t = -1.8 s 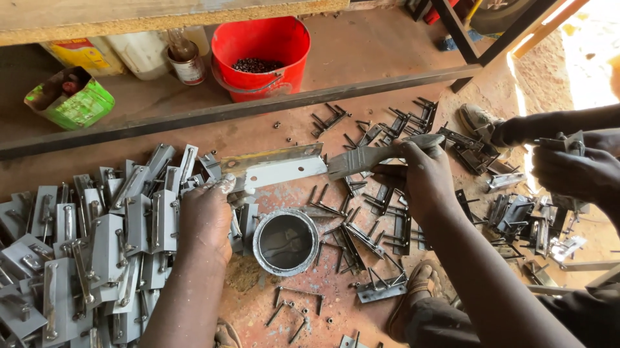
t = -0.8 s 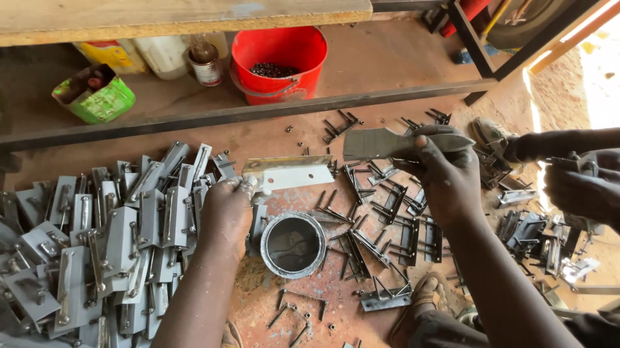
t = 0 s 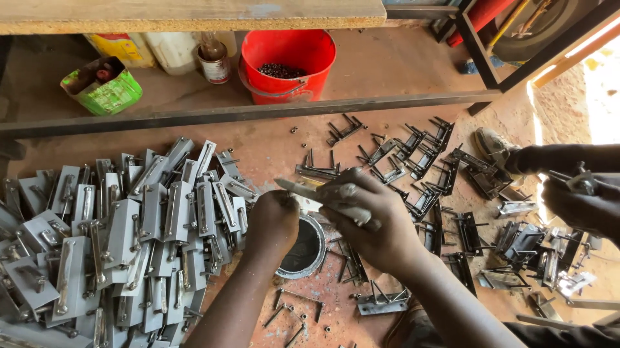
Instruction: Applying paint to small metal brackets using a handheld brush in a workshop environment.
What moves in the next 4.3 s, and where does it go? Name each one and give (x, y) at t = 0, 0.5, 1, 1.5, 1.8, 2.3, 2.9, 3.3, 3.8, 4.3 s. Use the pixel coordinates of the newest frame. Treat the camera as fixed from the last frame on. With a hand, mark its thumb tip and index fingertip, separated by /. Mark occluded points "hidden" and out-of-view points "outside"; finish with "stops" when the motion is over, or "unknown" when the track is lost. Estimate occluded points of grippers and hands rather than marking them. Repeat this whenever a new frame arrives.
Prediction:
paintbrush: (320, 198) (331, 175) (329, 170) (349, 168) (392, 149) (395, 155) (375, 154) (374, 154) (417, 133) (405, 137)
metal angle bracket: (305, 195) (315, 193) (312, 188) (317, 183) (307, 169) (310, 174) (315, 174) (314, 171) (311, 165) (307, 162)
left hand: (291, 201)/(299, 208) (297, 197)/(299, 201) (289, 192)/(293, 195) (283, 195)/(286, 196) (273, 186)/(273, 189) (274, 188)/(274, 189) (280, 186)/(282, 189) (278, 187)/(278, 188) (275, 186)/(275, 187) (271, 186)/(274, 186)
right hand: (325, 210)/(321, 202) (337, 186)/(340, 174) (334, 178)/(335, 168) (352, 177)/(353, 166) (397, 153)/(400, 146) (397, 158)/(397, 150) (388, 154)/(387, 148) (382, 158)/(385, 147) (429, 132)/(430, 132) (424, 136)/(421, 139)

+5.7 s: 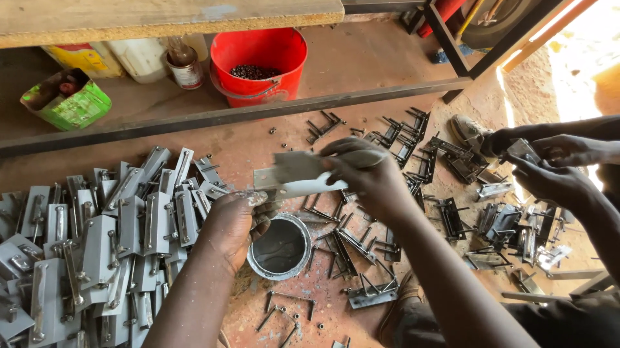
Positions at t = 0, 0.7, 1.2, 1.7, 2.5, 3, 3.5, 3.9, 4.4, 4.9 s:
paintbrush: (325, 164) (402, 128) (360, 149) (404, 136) (375, 166) (370, 168) (379, 161) (380, 156) (321, 210) (268, 239)
metal angle bracket: (298, 184) (289, 172) (295, 178) (280, 178) (307, 192) (309, 189) (282, 225) (272, 205) (261, 188) (259, 177)
left hand: (268, 195)/(270, 197) (252, 192)/(255, 193) (259, 193)/(262, 196) (250, 183)/(256, 186) (268, 200)/(277, 192) (270, 188)/(271, 189) (265, 224)/(274, 209) (266, 224)/(265, 219) (221, 212)/(228, 201) (217, 190)/(225, 195)
right hand: (323, 161)/(328, 153) (406, 127)/(403, 128) (366, 143)/(366, 137) (419, 118)/(417, 131) (371, 147)/(376, 160) (373, 147)/(374, 163) (376, 142)/(380, 162) (378, 139)/(381, 158) (322, 210)/(319, 204) (270, 241)/(271, 241)

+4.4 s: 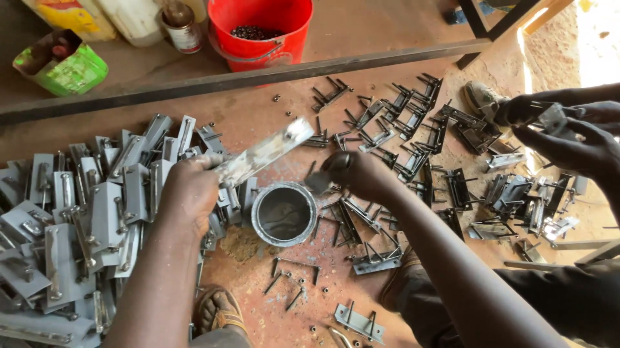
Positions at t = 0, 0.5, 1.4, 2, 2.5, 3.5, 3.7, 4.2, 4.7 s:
paintbrush: (326, 177) (273, 208) (358, 200) (335, 191) (350, 182) (394, 150) (333, 196) (326, 202) (320, 225)
metal angle bracket: (264, 153) (262, 141) (262, 228) (293, 217) (297, 217) (288, 193) (292, 178) (293, 180) (287, 183)
left hand: (223, 178)/(230, 167) (218, 153)/(227, 159) (218, 277)/(225, 251) (257, 227)/(254, 218) (254, 226)/(252, 220) (235, 220)/(235, 219) (243, 216)/(244, 219) (249, 215)/(244, 220) (248, 217)/(241, 221)
right hand: (328, 177)/(324, 171) (274, 209)/(276, 210) (379, 191)/(367, 191) (352, 167)/(343, 187) (367, 158)/(359, 177) (419, 136)/(404, 146) (370, 173)/(350, 179) (352, 185)/(338, 188) (350, 203)/(333, 213)

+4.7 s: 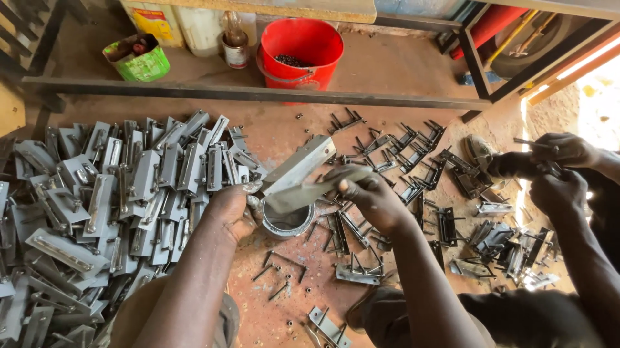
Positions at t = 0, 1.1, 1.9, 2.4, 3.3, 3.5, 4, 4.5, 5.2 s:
paintbrush: (315, 190) (337, 158) (322, 178) (337, 163) (298, 204) (333, 180) (371, 158) (383, 158) (317, 175)
metal angle bracket: (296, 167) (283, 169) (279, 153) (286, 164) (260, 154) (266, 158) (290, 176) (291, 176) (289, 182)
left hand: (261, 186)/(255, 189) (263, 187)/(261, 183) (250, 178)/(250, 176) (256, 180)/(257, 179) (232, 175)/(242, 170) (236, 175)/(238, 174) (258, 178)/(260, 180) (256, 180)/(255, 182) (261, 179)/(262, 181)
right hand: (339, 176)/(326, 185) (355, 171)/(347, 163) (347, 175)/(330, 174) (335, 185)/(335, 169) (315, 209)/(302, 204) (353, 177)/(338, 180) (391, 152)/(384, 156) (400, 148)/(392, 154) (343, 159)/(337, 168)

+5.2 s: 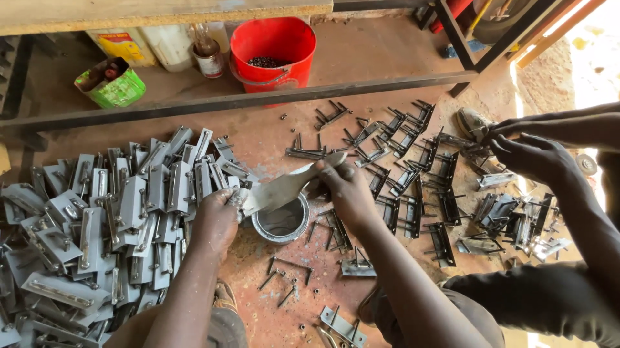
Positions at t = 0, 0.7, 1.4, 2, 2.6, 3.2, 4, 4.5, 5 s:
paintbrush: (295, 182) (301, 216) (323, 204) (348, 191) (358, 188) (333, 170) (316, 180) (328, 174) (320, 196)
metal angle bracket: (271, 191) (257, 148) (272, 139) (258, 147) (291, 178) (286, 179) (288, 184) (297, 196) (292, 202)
square U-bolt: (283, 281) (283, 281) (285, 291) (299, 253) (333, 166) (302, 174) (289, 186) (299, 198) (296, 206)
left hand: (240, 193)/(244, 194) (246, 170)/(254, 168) (239, 163)/(248, 172) (223, 160)/(230, 151) (258, 171)/(258, 169) (254, 172)/(256, 171) (261, 178)/(263, 176) (271, 184)/(279, 185) (274, 188)/(296, 193)
right hand: (319, 161)/(316, 171) (308, 224)/(312, 221) (287, 283)/(287, 287) (343, 191)/(346, 199) (340, 153)/(338, 169) (312, 166)/(320, 182) (296, 184)/(311, 182) (313, 182)/(315, 179) (314, 202)/(315, 203)

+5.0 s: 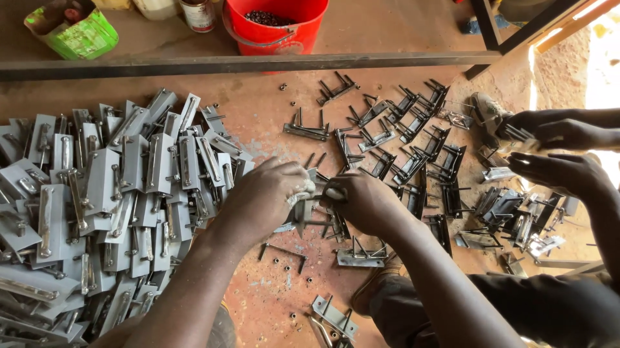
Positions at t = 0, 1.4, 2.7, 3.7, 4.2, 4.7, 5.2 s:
paintbrush: (335, 194) (335, 237) (317, 175) (383, 123) (355, 149) (364, 147) (344, 155)
metal angle bracket: (305, 203) (297, 179) (266, 214) (280, 163) (262, 123) (267, 120) (257, 115)
square U-bolt: (310, 208) (301, 171) (271, 210) (278, 159) (263, 122) (270, 119) (269, 116)
left hand: (284, 185)/(310, 192) (295, 183)/(283, 206) (260, 212)/(236, 222) (282, 177)/(262, 182) (277, 160)/(222, 119) (282, 158)/(227, 112) (279, 157)/(223, 108)
right hand: (328, 201)/(328, 202) (297, 192)/(291, 209) (315, 182)/(315, 173) (405, 120)/(395, 124) (381, 130)/(364, 150) (384, 135)/(383, 149) (365, 142)/(363, 155)

